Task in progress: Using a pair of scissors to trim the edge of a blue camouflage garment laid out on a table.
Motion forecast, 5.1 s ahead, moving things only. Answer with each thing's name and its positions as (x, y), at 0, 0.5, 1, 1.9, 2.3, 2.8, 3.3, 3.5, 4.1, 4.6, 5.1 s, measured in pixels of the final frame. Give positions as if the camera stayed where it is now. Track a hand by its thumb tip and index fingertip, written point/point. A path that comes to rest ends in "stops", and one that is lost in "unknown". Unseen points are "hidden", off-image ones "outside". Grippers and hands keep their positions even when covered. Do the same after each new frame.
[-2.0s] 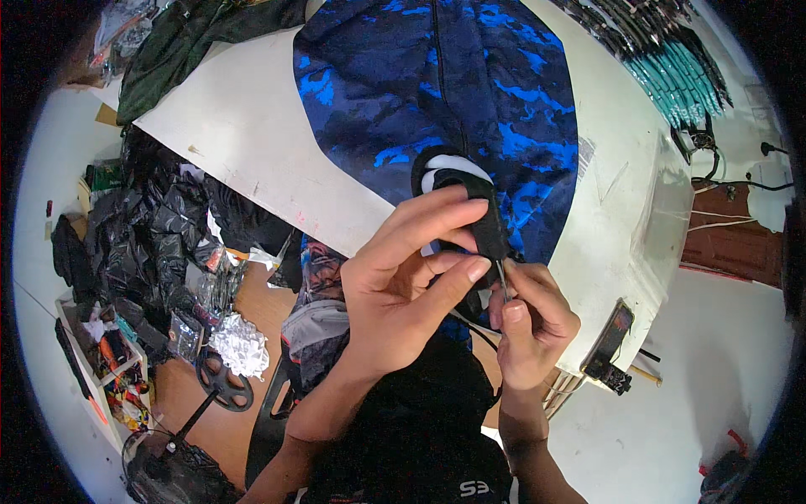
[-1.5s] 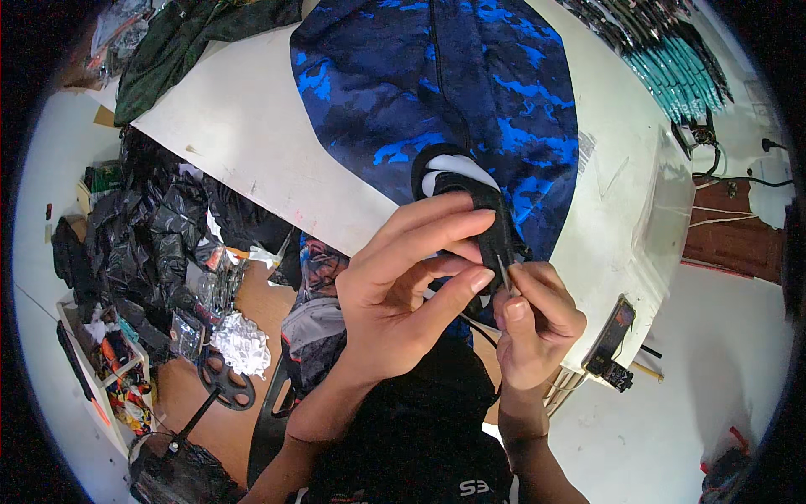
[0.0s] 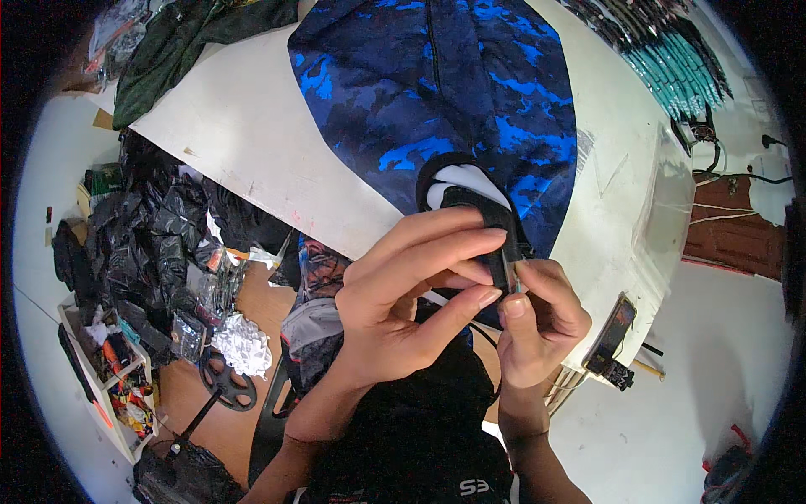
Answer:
blue camouflage jacket: (436, 107) (435, 107) (439, 105) (450, 110) (448, 109) (442, 100) (427, 97) (429, 96) (429, 84) (434, 81) (432, 90)
blue-handled thread snips: (515, 283) (514, 287) (518, 295) (519, 299) (519, 300) (508, 308) (498, 331) (512, 331) (551, 309) (521, 285) (508, 295)
left hand: (482, 290)/(490, 229) (480, 290)/(484, 219) (479, 301)/(480, 231) (486, 312)/(480, 237) (485, 312)/(477, 234) (463, 312)/(441, 198) (426, 245)/(408, 187) (458, 258)/(411, 169) (478, 240)/(422, 126) (457, 237)/(380, 128) (467, 254)/(390, 135)
right hand: (500, 299)/(514, 263) (497, 299)/(515, 268) (486, 309)/(517, 271) (485, 317)/(517, 273) (493, 309)/(517, 276) (469, 313)/(496, 276) (475, 314)/(480, 298) (481, 319)/(492, 302) (562, 313)/(551, 276) (495, 276)/(506, 244) (493, 290)/(524, 263)

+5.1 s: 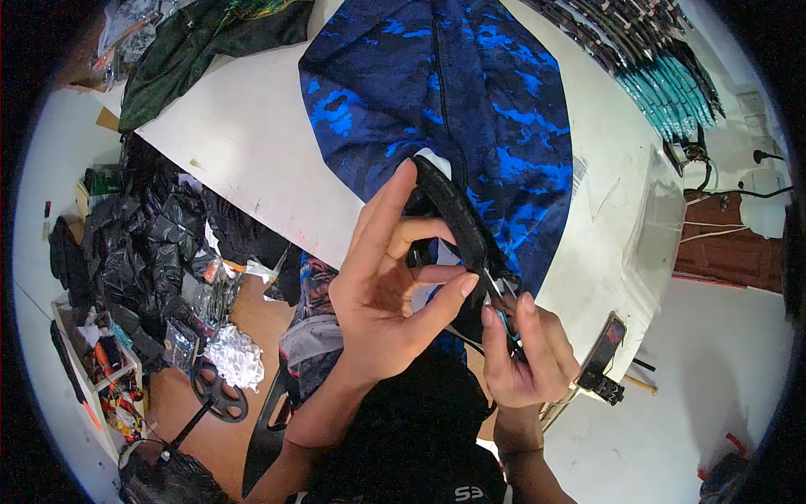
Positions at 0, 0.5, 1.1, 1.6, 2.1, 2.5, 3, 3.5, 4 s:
blue camouflage jacket: (441, 126) (441, 129) (444, 129) (450, 133) (453, 135) (449, 139) stops
blue-handled thread snips: (504, 315) (507, 315) (517, 320) (520, 319) (516, 310) (510, 310) (516, 304) (523, 306) (523, 310)
left hand: (467, 278)/(400, 167) (471, 286)/(405, 172) (474, 291)/(431, 188) (480, 294)/(444, 194) (479, 306)/(431, 194) (473, 272)/(435, 190) (480, 274)/(442, 190) (496, 291)/(465, 196) (491, 294)/(450, 196)
right hand: (489, 311)/(518, 287) (506, 333)/(506, 293) (497, 328)/(517, 293) (499, 329)/(521, 291) (485, 326)/(516, 286) (474, 319)/(512, 279) (485, 319)/(515, 277) (501, 323)/(524, 287) (507, 322)/(524, 293)

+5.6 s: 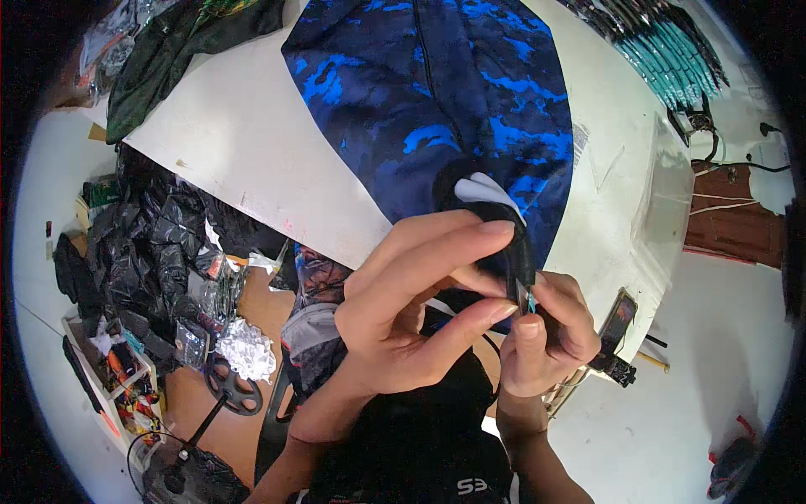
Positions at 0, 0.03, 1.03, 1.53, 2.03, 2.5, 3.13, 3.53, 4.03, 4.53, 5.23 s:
blue camouflage jacket: (435, 111) (435, 111) (437, 110) (440, 114) (450, 109) (451, 111) (448, 112) (436, 110) (433, 115) (424, 112) (410, 110)
blue-handled thread snips: (528, 302) (528, 302) (529, 306) (532, 301) (479, 321) (439, 316) (444, 313) (526, 296) (539, 282) (527, 291) (519, 285)
left hand: (499, 301)/(491, 222) (500, 302)/(492, 223) (499, 307)/(495, 235) (485, 307)/(464, 197) (441, 308)/(427, 210) (390, 251)/(414, 183) (425, 243)/(415, 186) (444, 246)/(427, 226) (463, 271)/(453, 237) (462, 253)/(453, 214) (441, 257)/(417, 198)
right hand: (501, 323)/(531, 279) (502, 324)/(531, 280) (511, 325)/(532, 280) (564, 314)/(534, 265) (424, 361)/(483, 289) (416, 335)/(447, 290) (411, 340)/(453, 289) (492, 313)/(531, 260) (554, 283)/(539, 238) (545, 299)/(525, 245) (526, 292)/(530, 274)

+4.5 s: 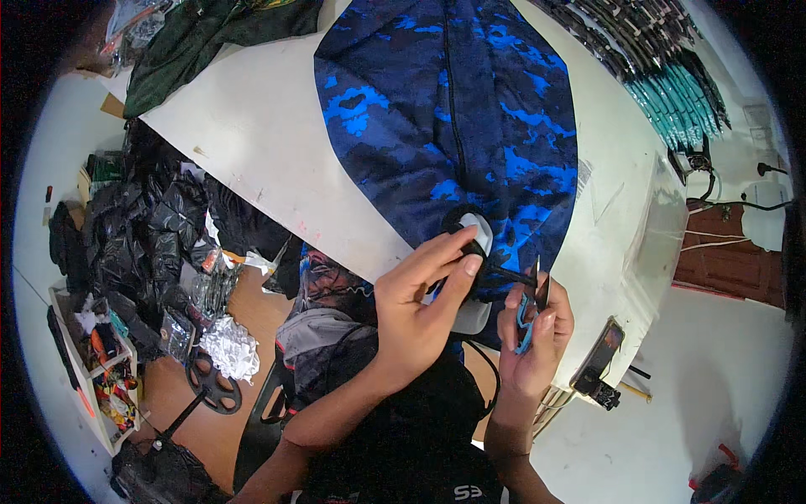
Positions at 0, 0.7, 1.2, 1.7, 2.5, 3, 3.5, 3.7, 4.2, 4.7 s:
blue-handled thread snips: (530, 309) (519, 305) (516, 321) (522, 321) (531, 311) stops
left hand: (473, 271)/(468, 233) (457, 271)/(443, 214) (480, 292)/(478, 224) (486, 299)/(500, 232) (496, 324)/(503, 240) (502, 323)/(501, 239) (498, 327)/(510, 244) (505, 333)/(509, 248) (502, 334)/(509, 246) (503, 336)/(511, 254)
right hand: (548, 316)/(531, 268) (525, 312)/(529, 295) (485, 336)/(518, 300) (486, 337)/(526, 298) (496, 334)/(537, 294) (500, 328)/(537, 299) (499, 333)/(536, 292) (503, 339)/(539, 298) (506, 340)/(538, 302) (511, 335)/(542, 297)

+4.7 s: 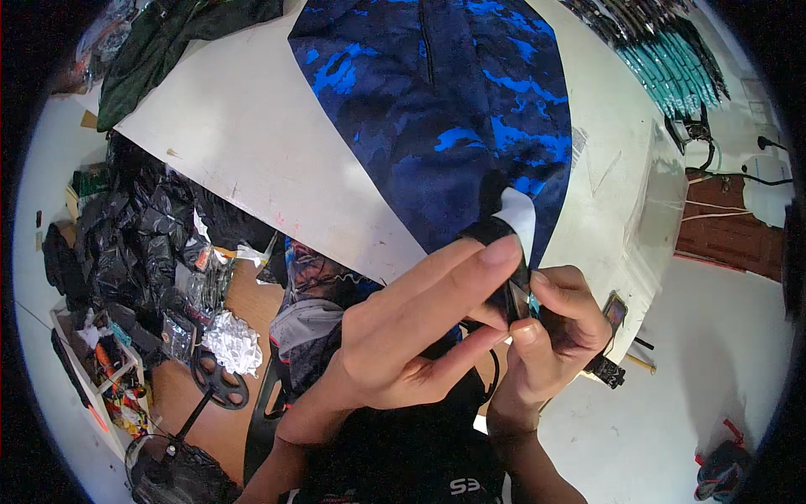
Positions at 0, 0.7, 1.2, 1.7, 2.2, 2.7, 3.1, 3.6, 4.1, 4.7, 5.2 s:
blue camouflage jacket: (438, 113) (439, 117) (445, 114) (439, 110) (441, 109) (443, 117) (443, 120) (448, 123) (454, 126) (442, 131) (437, 136)
blue-handled thread snips: (530, 304) (529, 306) (534, 300) (523, 309) (526, 303) (526, 317) (528, 319) (530, 317) (574, 284) (499, 271) (657, 301)
left hand: (495, 327)/(496, 239) (496, 334)/(496, 256) (501, 346)/(500, 255) (482, 295)/(472, 239) (489, 303)/(456, 222) (488, 315)/(473, 241) (491, 321)/(473, 244) (490, 318)/(479, 247) (436, 296)/(389, 220) (372, 279)/(340, 233) (276, 266)/(262, 244)
right hand: (503, 329)/(536, 283) (504, 327)/(537, 285) (498, 324)/(540, 282) (488, 325)/(528, 292) (497, 320)/(531, 286) (494, 335)/(530, 286) (496, 340)/(531, 294) (501, 332)/(532, 301) (575, 278)/(578, 261) (470, 264)/(473, 259) (647, 284)/(641, 280)

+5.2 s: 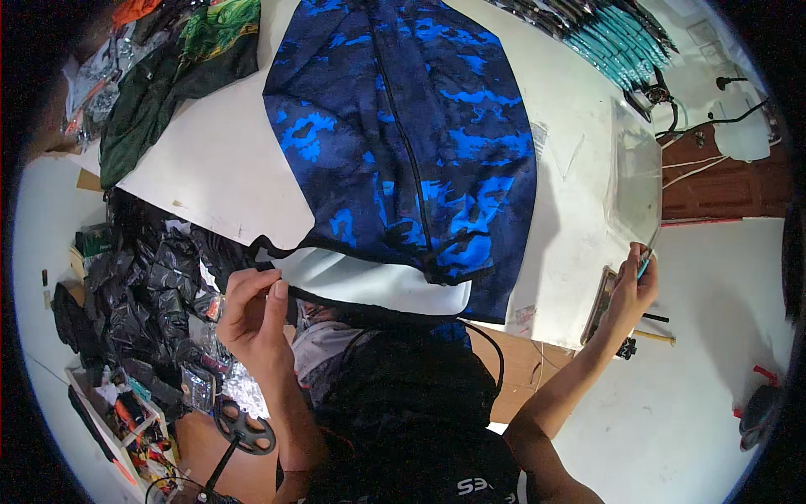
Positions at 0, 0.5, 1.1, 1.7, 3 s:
blue camouflage jacket: (403, 157) (401, 143) (400, 143) (390, 142) (368, 143)
blue-handled thread snips: (645, 262) (438, 237) (611, 244) (492, 289) (526, 184)
left hand: (286, 288)/(272, 269) (394, 274)/(401, 251) (385, 268)/(386, 255) (352, 225)/(334, 226) (309, 253)/(315, 218)
right hand: (631, 248)/(625, 247) (447, 247)/(446, 235) (593, 231)/(607, 232) (459, 310)/(492, 288) (479, 199)/(508, 192)

